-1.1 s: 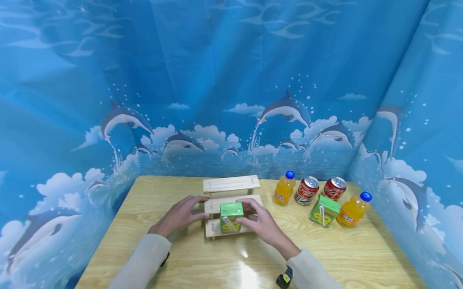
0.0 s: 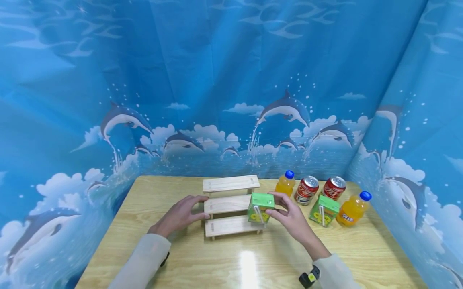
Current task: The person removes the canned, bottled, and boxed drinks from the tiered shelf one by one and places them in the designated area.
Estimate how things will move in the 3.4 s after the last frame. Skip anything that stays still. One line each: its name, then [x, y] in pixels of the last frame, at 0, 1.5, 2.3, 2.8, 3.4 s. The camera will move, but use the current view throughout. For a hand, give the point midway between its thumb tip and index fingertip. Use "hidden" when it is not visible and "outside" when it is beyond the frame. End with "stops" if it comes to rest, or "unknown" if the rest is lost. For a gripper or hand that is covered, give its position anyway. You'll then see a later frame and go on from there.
green drink carton: [260, 208] [297, 209] stops
right hand: [266, 201] [305, 203] stops

